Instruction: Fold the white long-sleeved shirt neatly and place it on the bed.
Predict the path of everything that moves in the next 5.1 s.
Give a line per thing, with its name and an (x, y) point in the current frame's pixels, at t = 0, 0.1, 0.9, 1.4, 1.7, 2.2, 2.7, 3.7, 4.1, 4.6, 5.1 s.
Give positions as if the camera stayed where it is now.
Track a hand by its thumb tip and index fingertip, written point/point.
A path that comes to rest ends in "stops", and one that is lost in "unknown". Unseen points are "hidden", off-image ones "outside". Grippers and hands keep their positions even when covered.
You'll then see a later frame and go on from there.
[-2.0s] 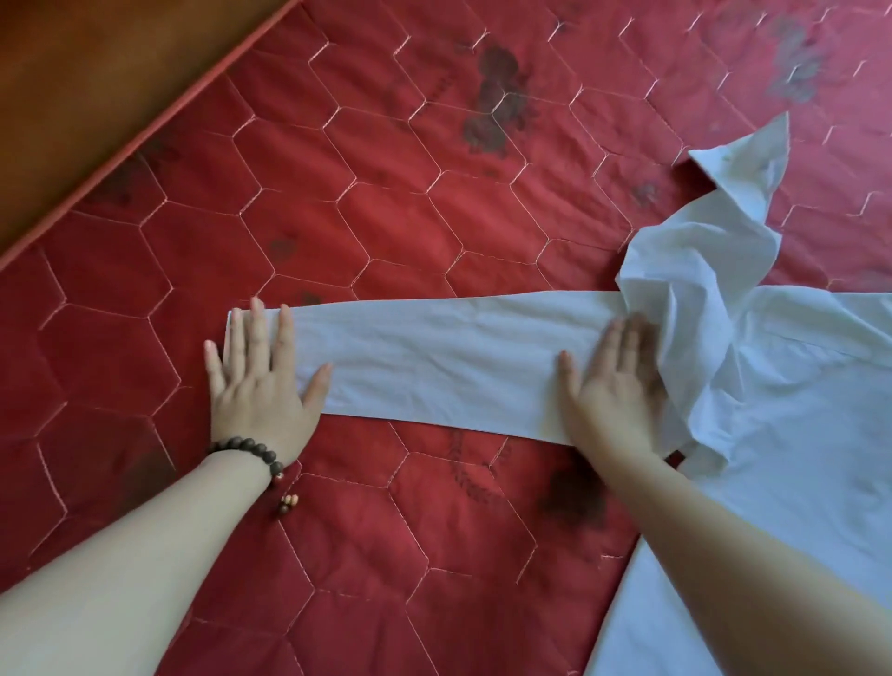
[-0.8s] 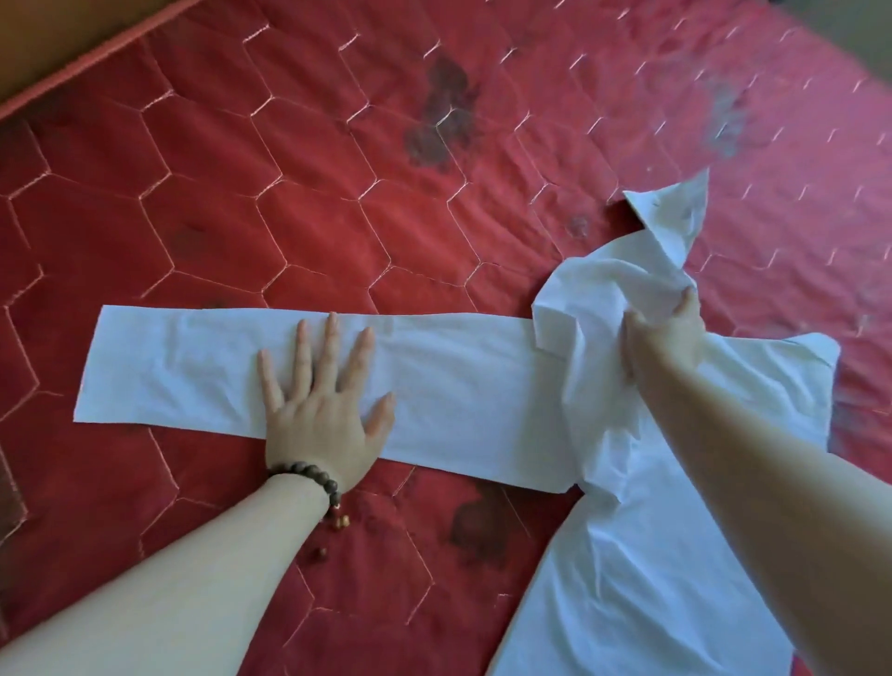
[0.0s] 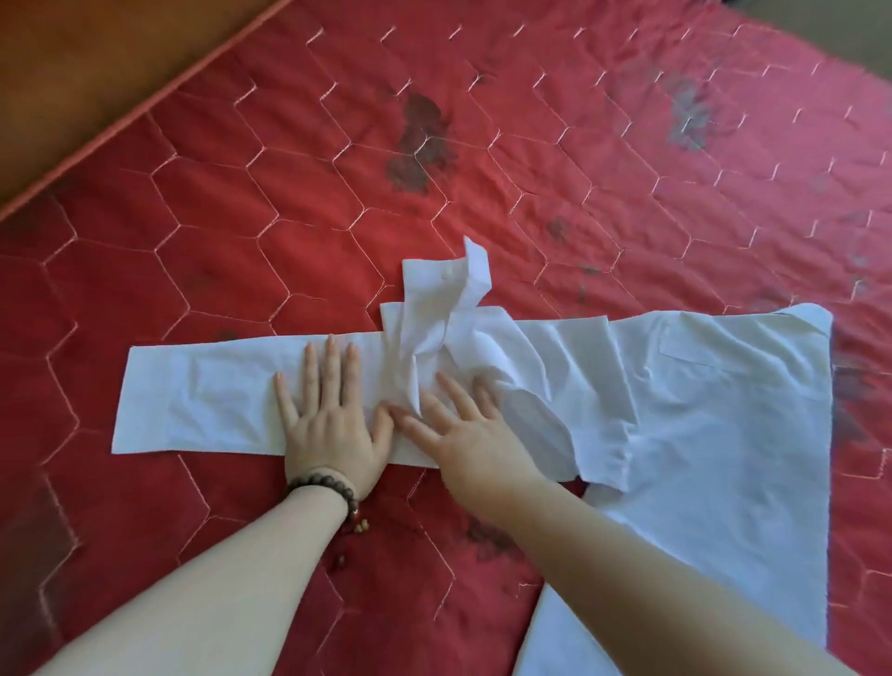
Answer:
white long-sleeved shirt: (641, 432) (636, 439) (629, 459) (601, 459) (608, 457) (612, 443) (612, 473) (495, 420) (454, 424) (633, 554) (668, 545)
left hand: (382, 404)/(349, 348) (366, 399)/(335, 346) (298, 356)/(284, 369) (127, 396)/(133, 395) (94, 433)/(86, 419) (387, 413)/(377, 356) (388, 417)/(376, 358) (166, 399)/(173, 361) (156, 370)/(154, 348) (461, 509)/(432, 403) (632, 524)/(617, 441)
right hand: (444, 437)/(391, 392) (448, 452)/(395, 387) (424, 473)/(390, 400) (407, 453)/(399, 399) (419, 454)/(432, 397) (433, 386)/(469, 342) (624, 381)/(657, 353) (241, 407)/(275, 348) (115, 460)/(180, 346) (665, 404)/(668, 375) outside

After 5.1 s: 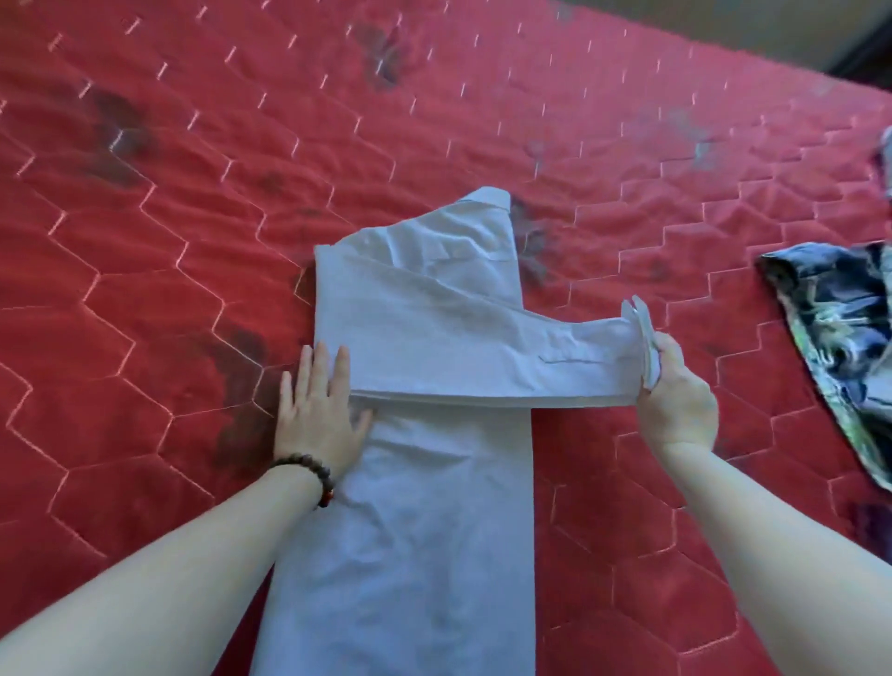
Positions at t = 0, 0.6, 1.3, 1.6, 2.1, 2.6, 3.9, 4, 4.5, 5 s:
white long-sleeved shirt: (425, 411) (433, 402) (428, 388) (430, 393) (434, 402) (432, 400) (441, 395) (438, 393) (459, 404) (442, 387)
left hand: (371, 401)/(334, 340) (344, 407)/(352, 342) (352, 391)/(352, 337) (345, 392)/(353, 339) (412, 407)/(398, 362) (405, 318)/(399, 273) (425, 346)/(417, 298) (424, 346)/(416, 298) (467, 356)/(462, 311) (613, 390)/(591, 358)
right hand: (655, 375)/(657, 338) (522, 366)/(530, 322) (489, 311)/(523, 327) (506, 336)/(544, 353) (569, 341)/(570, 328) (581, 378)/(611, 367) (539, 380)/(548, 345) (575, 388)/(585, 356) (651, 401)/(669, 372) (662, 385)/(674, 394)

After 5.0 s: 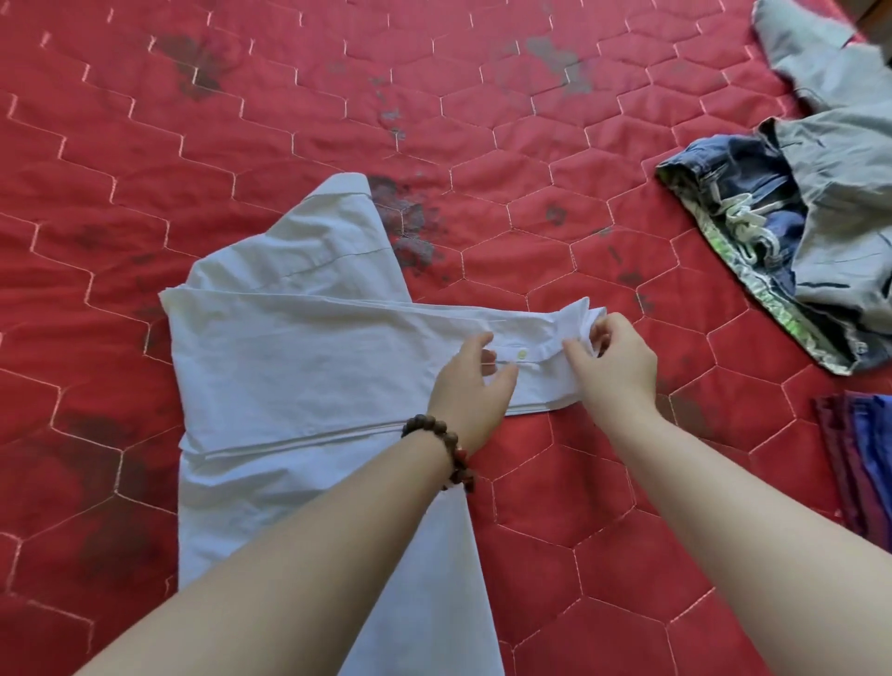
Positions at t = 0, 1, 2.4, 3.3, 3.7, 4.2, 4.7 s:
white long-sleeved shirt: (334, 411) (307, 433) (309, 375) (326, 375) (322, 435) (324, 523) (326, 546)
left hand: (516, 359)/(492, 330) (197, 391)/(180, 361) (294, 400)/(276, 345) (293, 397)/(273, 341) (292, 390)/(272, 340) (305, 553)/(271, 478) (299, 640)/(288, 564)
right hand: (572, 337)/(586, 344) (355, 396)/(365, 352) (249, 295)/(243, 258) (305, 257)/(318, 209) (315, 405)/(317, 354) (332, 517)/(330, 459) (330, 623)/(335, 553)

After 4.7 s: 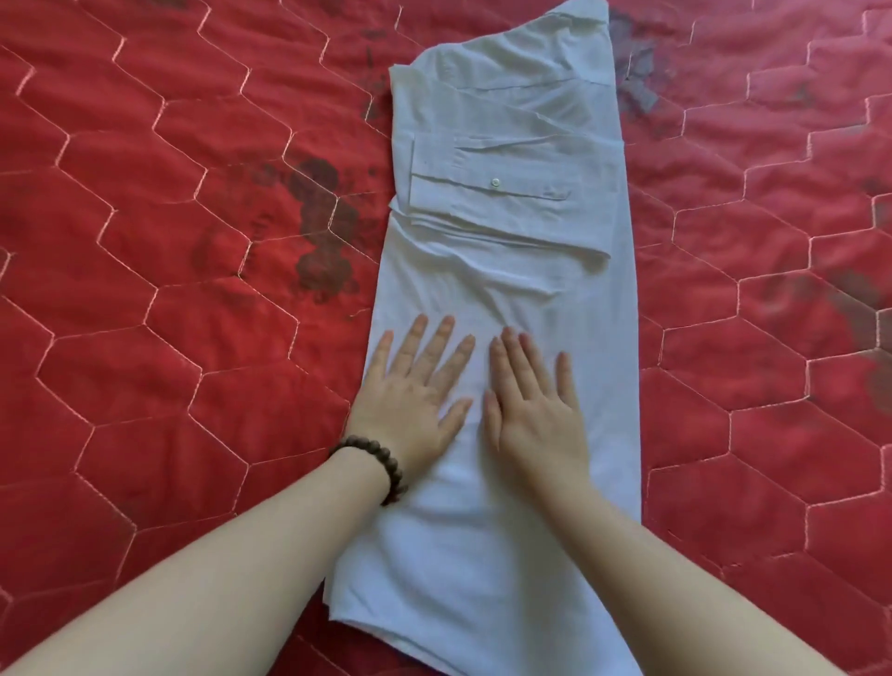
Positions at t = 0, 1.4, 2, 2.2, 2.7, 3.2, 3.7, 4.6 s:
white long-sleeved shirt: (502, 328) (506, 354) (487, 317) (486, 312) (495, 264) (491, 266) (489, 257) (491, 230)
left hand: (466, 392)/(466, 331) (359, 476)/(413, 458) (361, 388)/(358, 395) (365, 354)/(376, 346) (377, 211)/(385, 221) (373, 148)/(374, 167) (336, 114)/(387, 155) (348, 348)/(354, 349)
right hand: (489, 393)/(499, 343) (641, 569)/(571, 555) (594, 411)/(582, 426) (590, 388)/(579, 372) (611, 230)/(608, 231) (606, 175)/(598, 166) (602, 158)/(596, 180) (612, 370)/(605, 375)

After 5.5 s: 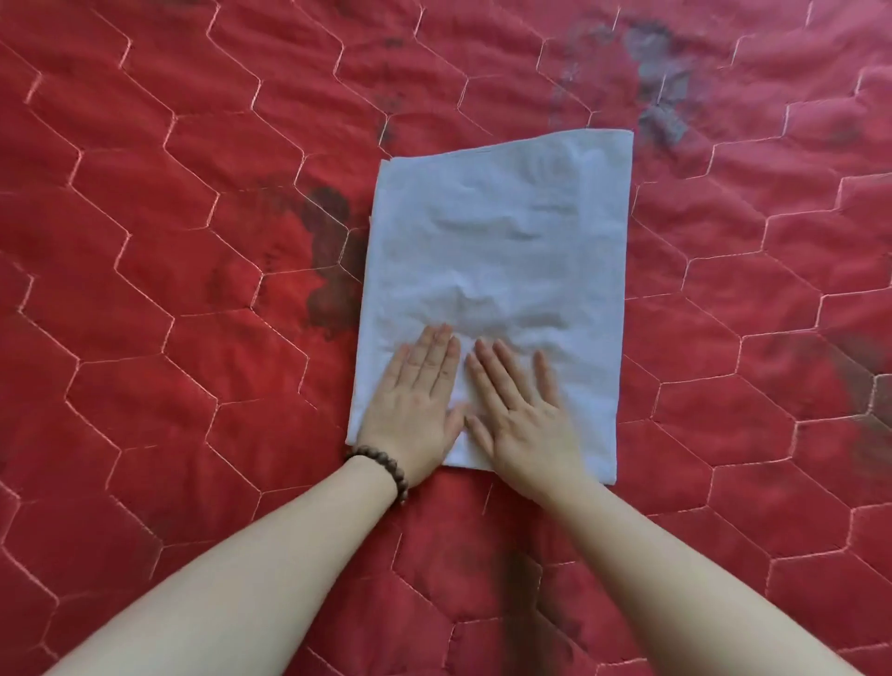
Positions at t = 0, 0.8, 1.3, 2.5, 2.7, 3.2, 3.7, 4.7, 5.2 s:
white long-sleeved shirt: (495, 300) (499, 307) (498, 308) (475, 350) (502, 374) (499, 392) (661, 62) (463, 414) (444, 429)
left hand: (460, 398)/(447, 338) (470, 279)/(442, 221) (474, 292)/(444, 229) (574, 336)/(623, 319) (547, 321)/(570, 285) (518, 301)/(509, 272) (559, 25)/(583, 18) (338, 432)/(324, 387) (317, 457)/(338, 414)
right hand: (474, 409)/(480, 356) (549, 238)/(552, 197) (458, 229)/(446, 186) (558, 356)/(579, 375) (607, 381)/(622, 407) (607, 387)/(647, 379) (846, 173)/(875, 154) (493, 471)/(500, 431) (520, 489)/(532, 416)

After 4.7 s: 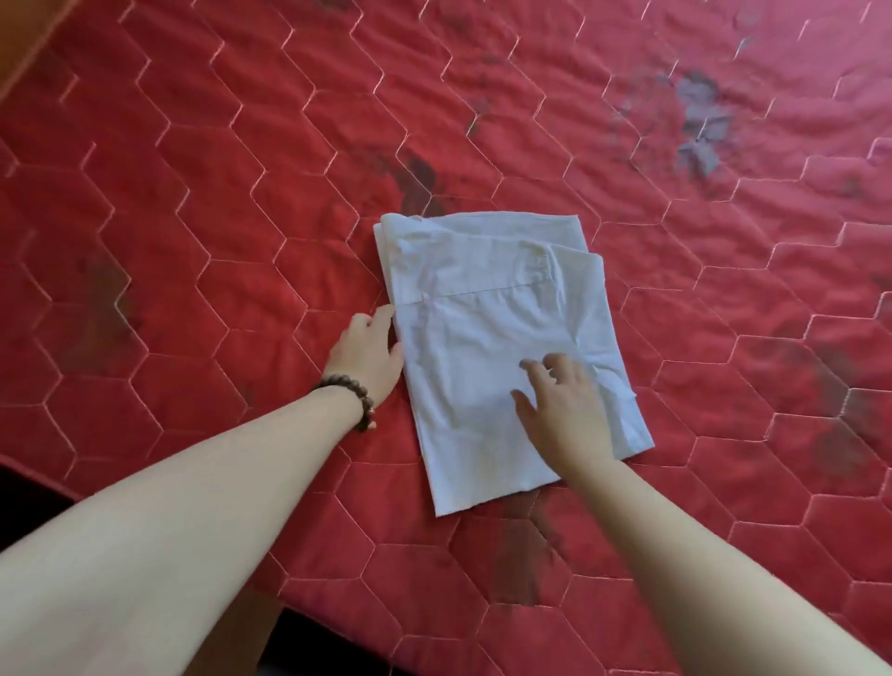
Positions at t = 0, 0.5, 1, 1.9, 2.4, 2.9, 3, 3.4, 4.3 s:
white long-sleeved shirt: (499, 348) (480, 360) (481, 358) (483, 362) (486, 357) (480, 346) (483, 320) (489, 322) (486, 330)
left hand: (400, 341)/(395, 307) (379, 360)/(400, 332) (441, 309)/(439, 268) (468, 342)/(457, 294) (339, 378)/(382, 334) (391, 376)/(411, 361) (390, 342)/(395, 346) (393, 316)/(389, 338) (443, 315)/(443, 275)
right hand: (516, 394)/(526, 366) (533, 420)/(552, 364) (466, 324)/(469, 282) (486, 387)/(488, 343) (630, 392)/(612, 340) (570, 382)/(576, 402) (581, 344)/(592, 370) (565, 342)/(558, 346) (459, 320)/(464, 281)

